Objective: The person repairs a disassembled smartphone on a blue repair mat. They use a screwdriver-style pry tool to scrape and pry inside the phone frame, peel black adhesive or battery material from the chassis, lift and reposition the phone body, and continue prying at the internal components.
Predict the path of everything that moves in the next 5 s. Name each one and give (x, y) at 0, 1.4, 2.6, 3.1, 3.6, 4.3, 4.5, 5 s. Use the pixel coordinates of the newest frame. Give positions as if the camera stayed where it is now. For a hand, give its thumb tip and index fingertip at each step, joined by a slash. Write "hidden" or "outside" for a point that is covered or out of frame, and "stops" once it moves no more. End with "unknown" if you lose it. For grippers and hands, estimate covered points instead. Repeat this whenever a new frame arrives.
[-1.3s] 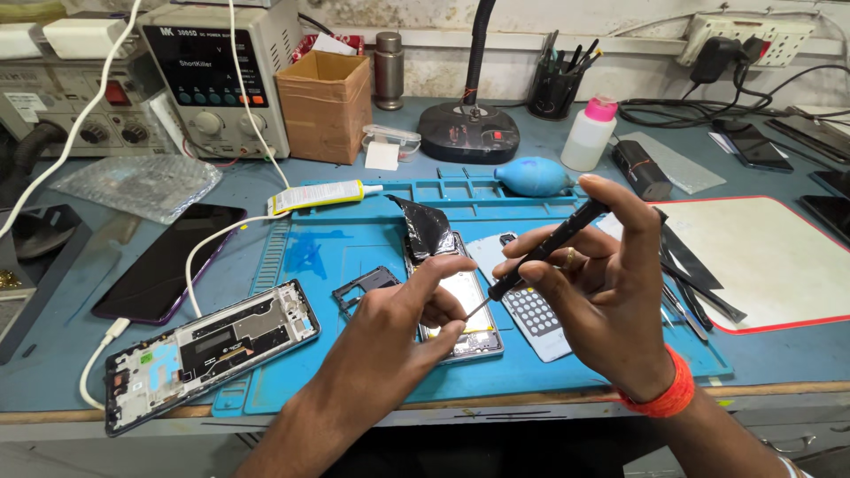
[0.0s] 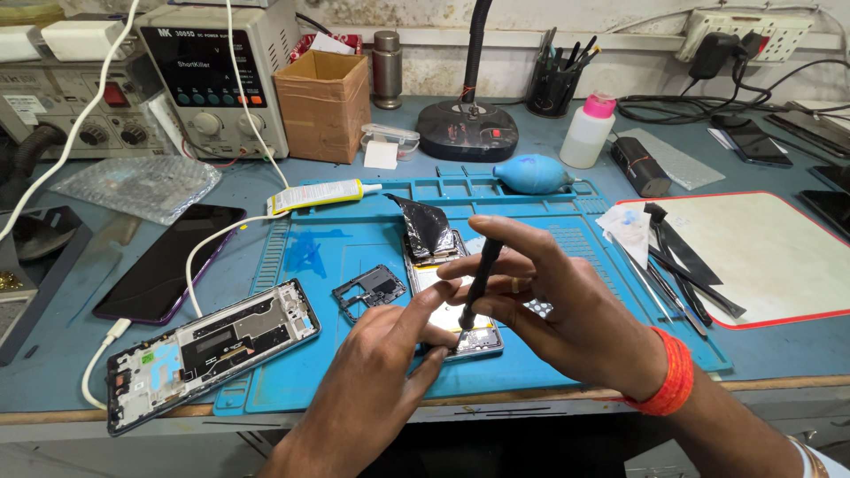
black precision screwdriver: (479, 283) (436, 309) (229, 372) (353, 317) (577, 155) (774, 107) (820, 114) outside
left hand: (446, 356)/(445, 290) (385, 364)/(381, 318) (228, 418)/(222, 400) (319, 379)/(317, 368) (499, 245)/(508, 224) (655, 183)/(656, 189) (692, 197)/(687, 198) (754, 185)/(749, 175)
right hand: (484, 307)/(481, 219) (435, 330)/(421, 235) (229, 397)/(206, 289) (342, 351)/(331, 243) (561, 166)/(615, 69) (759, 105)/(832, 49) (804, 112)/outside outside

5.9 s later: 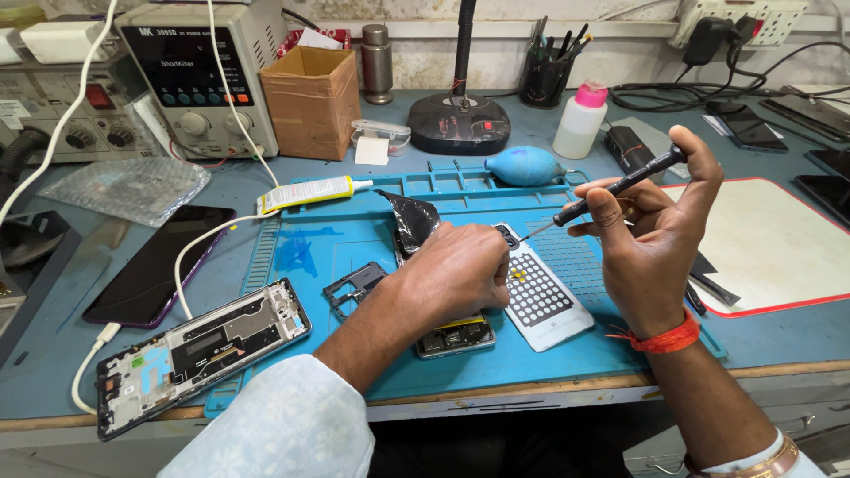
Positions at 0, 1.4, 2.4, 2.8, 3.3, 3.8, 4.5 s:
black precision screwdriver: (602, 195) (574, 162) (498, 184) (497, 187) (504, 178) stops
left hand: (497, 297)/(491, 288) (493, 243)/(485, 211) (458, 266)/(465, 222) (467, 266)/(472, 223) (465, 256)/(470, 228) stops
right hand: (594, 189)/(669, 141) (569, 173)/(632, 81) (497, 203)/(515, 107) (508, 209)/(502, 122) (502, 192)/(502, 103) (493, 194)/(483, 102) (501, 184)/(490, 110)

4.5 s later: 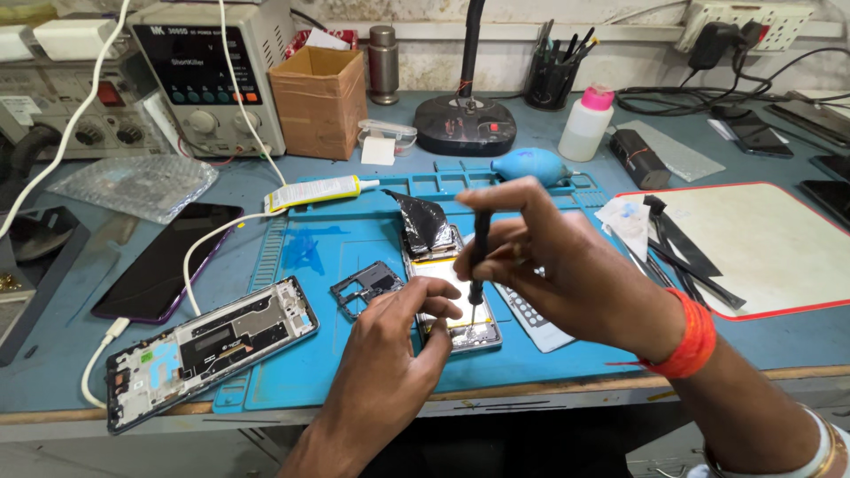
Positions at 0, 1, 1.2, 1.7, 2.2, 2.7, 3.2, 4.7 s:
black precision screwdriver: (478, 266) (493, 252) (492, 257) (503, 252) stops
left hand: (445, 326)/(451, 299) (450, 324)/(456, 296) (455, 321)/(459, 294) (457, 317)/(463, 289) (457, 319)/(463, 294) (464, 317)/(470, 293) (462, 316)/(468, 295) (468, 318)/(474, 292)
right hand: (475, 272)/(465, 202) (499, 263)/(502, 178) (489, 265)/(483, 191) (486, 258)/(502, 174) (492, 251)/(504, 174) (495, 265)/(503, 181) (498, 257)/(507, 174) (496, 264)/(499, 181)

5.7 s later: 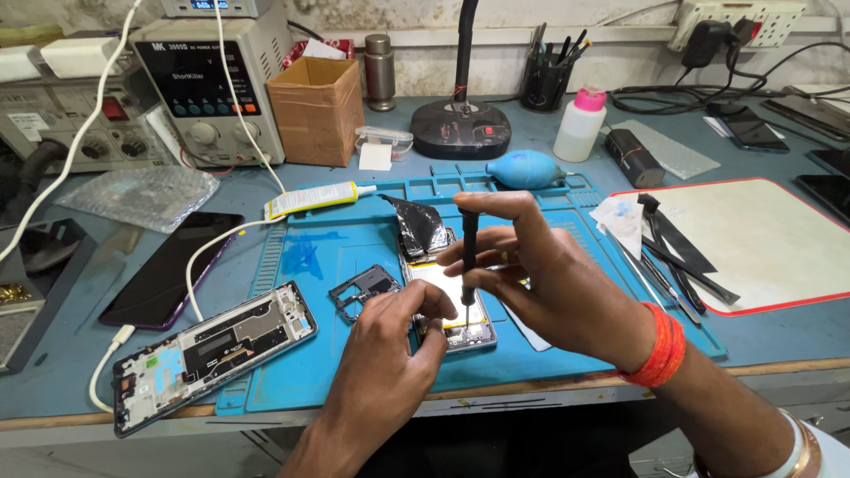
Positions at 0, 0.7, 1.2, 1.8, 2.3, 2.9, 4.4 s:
black precision screwdriver: (469, 268) (484, 252) (582, 194) (554, 210) (544, 251) (541, 244) (448, 304)
left hand: (442, 328)/(446, 316) (455, 316)/(456, 304) (491, 277)/(491, 275) (456, 283)/(452, 287) (450, 331)/(442, 322) (466, 327)/(457, 313) (410, 379)/(406, 340)
right hand: (463, 280)/(462, 200) (469, 268)/(484, 179) (569, 190)/(634, 126) (543, 207)/(603, 148) (532, 250)/(593, 194) (529, 241)/(597, 190) (453, 319)/(474, 225)

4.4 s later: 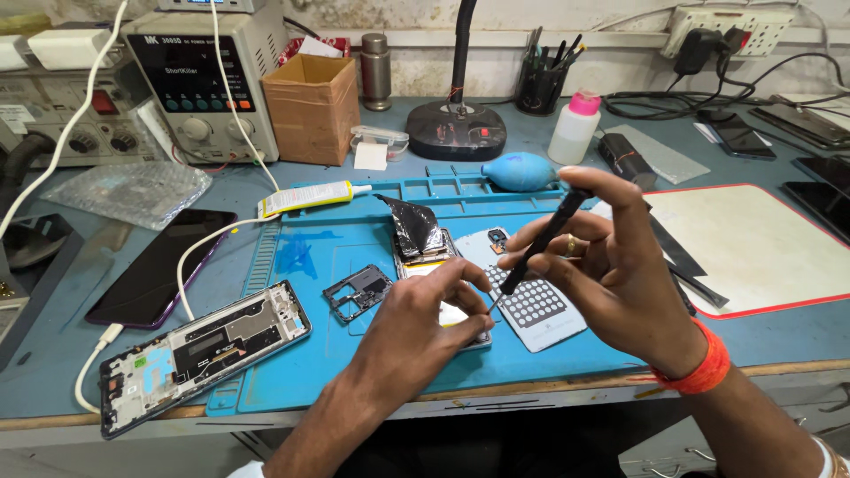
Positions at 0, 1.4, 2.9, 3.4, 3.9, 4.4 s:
black precision screwdriver: (534, 251) (529, 257) (536, 255) (545, 254) (550, 257) (555, 254)
left hand: (490, 324)/(484, 290) (468, 315)/(476, 282) (483, 314)/(487, 286) (486, 292)/(493, 263) (529, 267)/(518, 260) (542, 272)/(513, 258)
right hand: (536, 266)/(562, 179) (514, 275)/(535, 183) (534, 263)/(548, 183) (541, 261)/(535, 196) (543, 261)/(562, 185) (542, 268)/(569, 188)

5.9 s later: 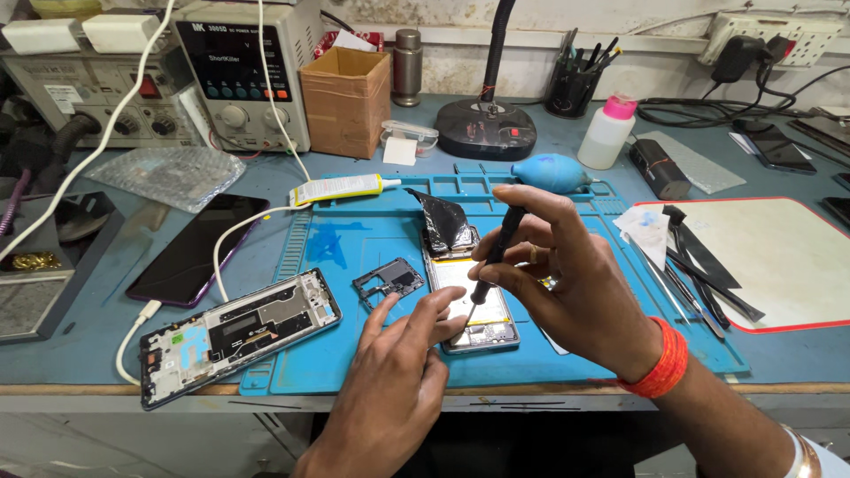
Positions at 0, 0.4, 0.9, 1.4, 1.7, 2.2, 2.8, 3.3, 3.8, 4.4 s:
black precision screwdriver: (491, 263) (479, 272) (465, 276) (460, 279) (457, 281) (447, 284) (460, 277) (467, 273) (470, 280) (474, 275)
left hand: (432, 359)/(457, 293) (422, 369)/(448, 292) (416, 377)/(439, 300) (409, 376)/(430, 300) (407, 376)/(428, 300) (408, 378)/(418, 299) (403, 361)/(412, 310) (411, 361)/(422, 310) (420, 358)/(424, 302) (419, 356)/(425, 312)
right hand: (483, 276)/(500, 190) (475, 280)/(488, 199) (457, 289)/(468, 203) (455, 293)/(462, 205) (452, 293)/(459, 210) (454, 296)/(443, 218) (455, 281)/(462, 195) (457, 282)/(468, 195) (461, 286)/(457, 211) (467, 283)/(470, 204)

